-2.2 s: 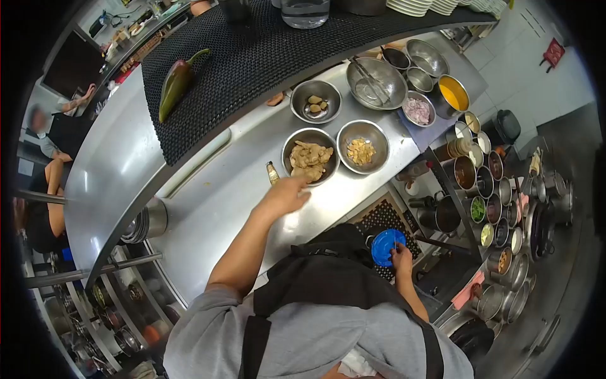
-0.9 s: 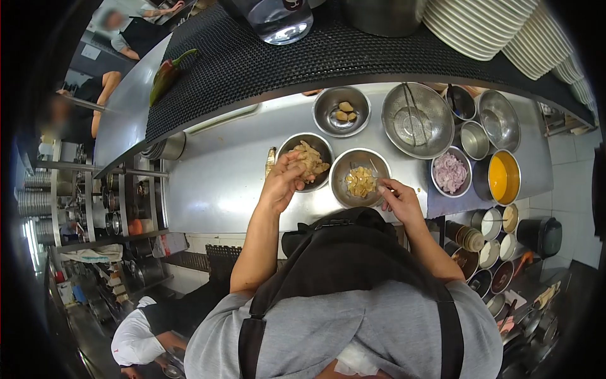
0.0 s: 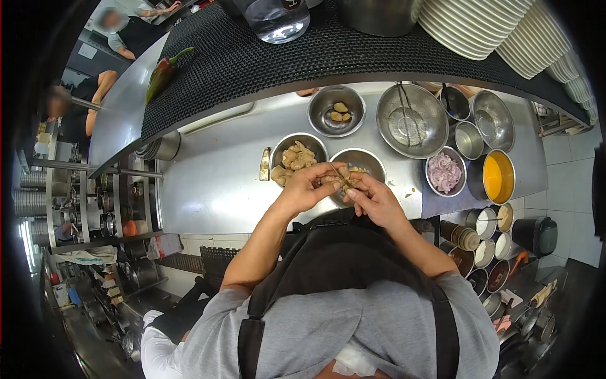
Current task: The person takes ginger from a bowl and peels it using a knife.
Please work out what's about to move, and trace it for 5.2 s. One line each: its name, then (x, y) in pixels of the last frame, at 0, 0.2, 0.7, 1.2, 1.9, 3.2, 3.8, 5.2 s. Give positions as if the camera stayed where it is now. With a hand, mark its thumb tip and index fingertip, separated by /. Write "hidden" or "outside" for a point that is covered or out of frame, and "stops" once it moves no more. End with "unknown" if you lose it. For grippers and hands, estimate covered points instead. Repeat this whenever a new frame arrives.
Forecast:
small paring knife: (345, 181) (344, 180) (362, 179) (348, 174) (350, 184) (349, 179) (355, 174) (353, 176)
small ginger piece: (336, 183) (341, 188) (348, 189) (345, 182) (339, 183) (341, 177) (345, 176) (349, 181)
left hand: (340, 184)/(343, 165) (344, 194)/(350, 175) (338, 192)/(348, 168) (349, 182)/(343, 184) (343, 190)/(339, 179) (344, 183)/(338, 173) (340, 181)/(344, 166) (344, 186)/(350, 173)
right hand: (350, 193)/(347, 178) (351, 193)/(347, 179) (367, 184)/(357, 172) (360, 187)/(358, 167) (356, 199)/(355, 177) (355, 190)/(352, 176) (361, 186)/(354, 176) (361, 193)/(353, 175)

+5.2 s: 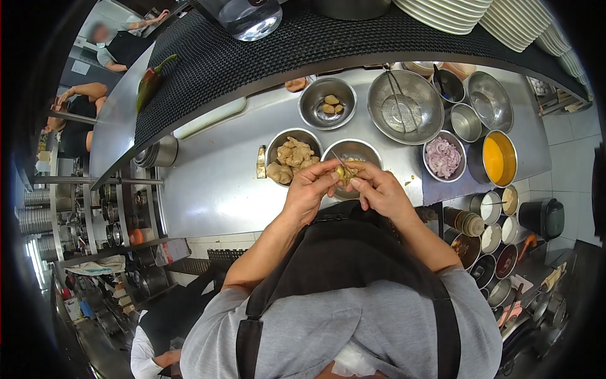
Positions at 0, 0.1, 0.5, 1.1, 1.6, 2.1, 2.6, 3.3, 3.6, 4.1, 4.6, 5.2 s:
small ginger piece: (341, 171) (340, 173) (340, 174) (338, 167) (333, 163) (335, 160) (333, 162) (337, 167) (339, 168) (340, 165) (341, 170) (334, 161)
left hand: (336, 176)/(341, 163) (336, 175)/(341, 162) (334, 173)/(333, 168) (334, 172)/(338, 162) (328, 164)/(329, 152) (331, 165)/(334, 154) (334, 167)/(336, 154) (337, 171)/(341, 160) (338, 171)/(341, 159) (335, 170)/(335, 159) (340, 176)/(339, 167) (331, 165)/(335, 155)

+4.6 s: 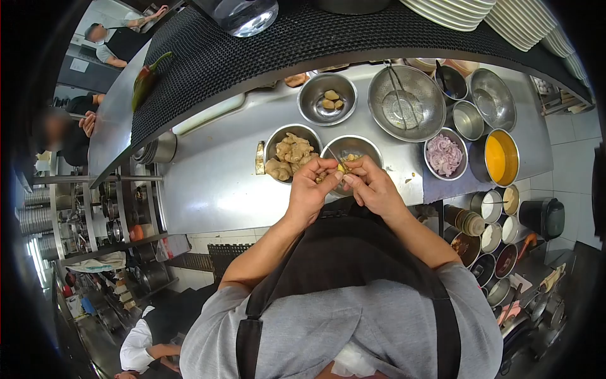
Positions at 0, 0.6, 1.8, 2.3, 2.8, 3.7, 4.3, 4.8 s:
small ginger piece: (340, 169) (333, 159) (338, 165) (334, 160) (336, 161) (340, 167) (341, 167) (329, 161)
left hand: (339, 174)/(338, 165) (329, 163)/(334, 153) (333, 167)/(338, 155) (330, 162)/(334, 152) (331, 166)/(333, 155) (336, 169)/(339, 159) (336, 170)/(338, 162) (324, 161)/(329, 153)

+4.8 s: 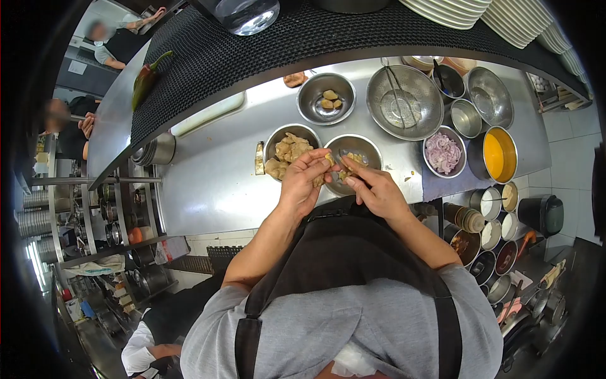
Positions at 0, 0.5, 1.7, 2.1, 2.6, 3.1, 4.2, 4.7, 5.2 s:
small paring knife: (345, 167) (342, 170) (342, 173) (347, 155) (343, 171) (340, 174) (343, 172) (343, 160) (353, 159)
small ginger piece: (329, 159) (332, 162) (336, 170) (337, 170) (331, 165) (336, 172) (339, 166) (346, 173) (315, 110)
left hand: (324, 159)/(329, 152) (329, 163)/(330, 155) (334, 172)/(336, 166) (332, 171)/(336, 164) (327, 168)/(332, 157) (331, 172)/(333, 167) (332, 167)/(335, 162) (344, 178)/(345, 171) (312, 113)/(311, 111)

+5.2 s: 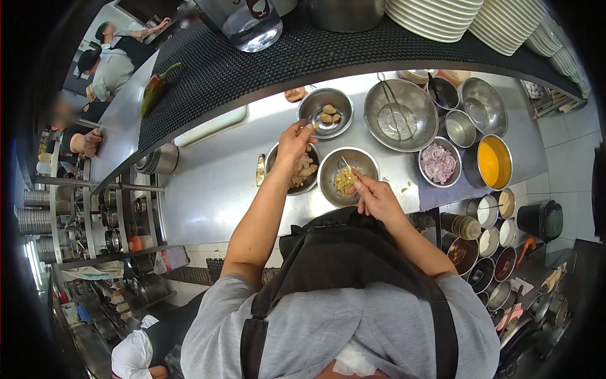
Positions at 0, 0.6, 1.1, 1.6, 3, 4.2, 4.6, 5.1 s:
small paring knife: (350, 170) (347, 168) (354, 171) (354, 167) (342, 167) (339, 168) (338, 165) (349, 167)
knobby ginger piece: hidden (303, 184) (312, 187) (311, 165) (338, 179) (337, 174) stops
left hand: (311, 126)/(311, 125) (306, 174)/(308, 170) (313, 178)/(316, 172) (310, 165)/(311, 157) (335, 182)/(340, 171) (338, 177)/(336, 163) (339, 175)/(334, 161) (342, 182)/(338, 167)
right hand: (358, 184)/(353, 171) (355, 185)/(351, 168) (356, 188)/(356, 173) (361, 184)/(358, 170) (351, 185)/(348, 183) (347, 182)/(347, 176) (345, 178)/(346, 172) (351, 174)/(348, 175)

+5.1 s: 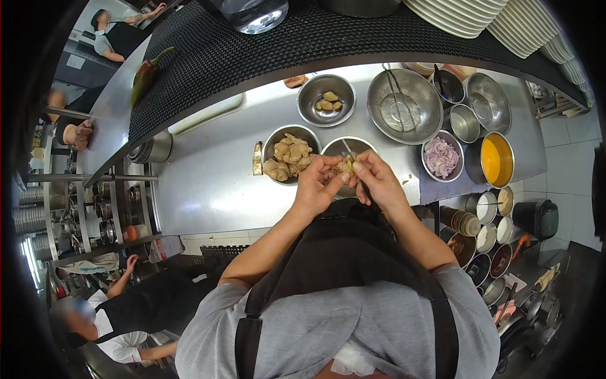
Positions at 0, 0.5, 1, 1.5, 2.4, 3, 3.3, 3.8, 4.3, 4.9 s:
small paring knife: (353, 159) (345, 170) (346, 169) (344, 157) (344, 157) (344, 169) (344, 169) (340, 157) (346, 169) (343, 157)
left hand: (346, 176)/(342, 159) (327, 163)/(330, 151) (331, 165)/(335, 154) (341, 169)/(342, 159) (344, 174)/(343, 161) (330, 164)/(330, 149) (334, 165)/(331, 149) (340, 174)/(337, 158) (333, 166)/(333, 151) (340, 177)/(339, 162)
right hand: (355, 167)/(351, 167) (352, 183)/(345, 160) (351, 184)/(346, 159) (351, 171)/(353, 162) (354, 174)/(351, 163) (351, 183)/(345, 160) (350, 184)/(344, 160) (349, 173)/(347, 163) (352, 180)/(348, 155) (352, 174)/(348, 164)

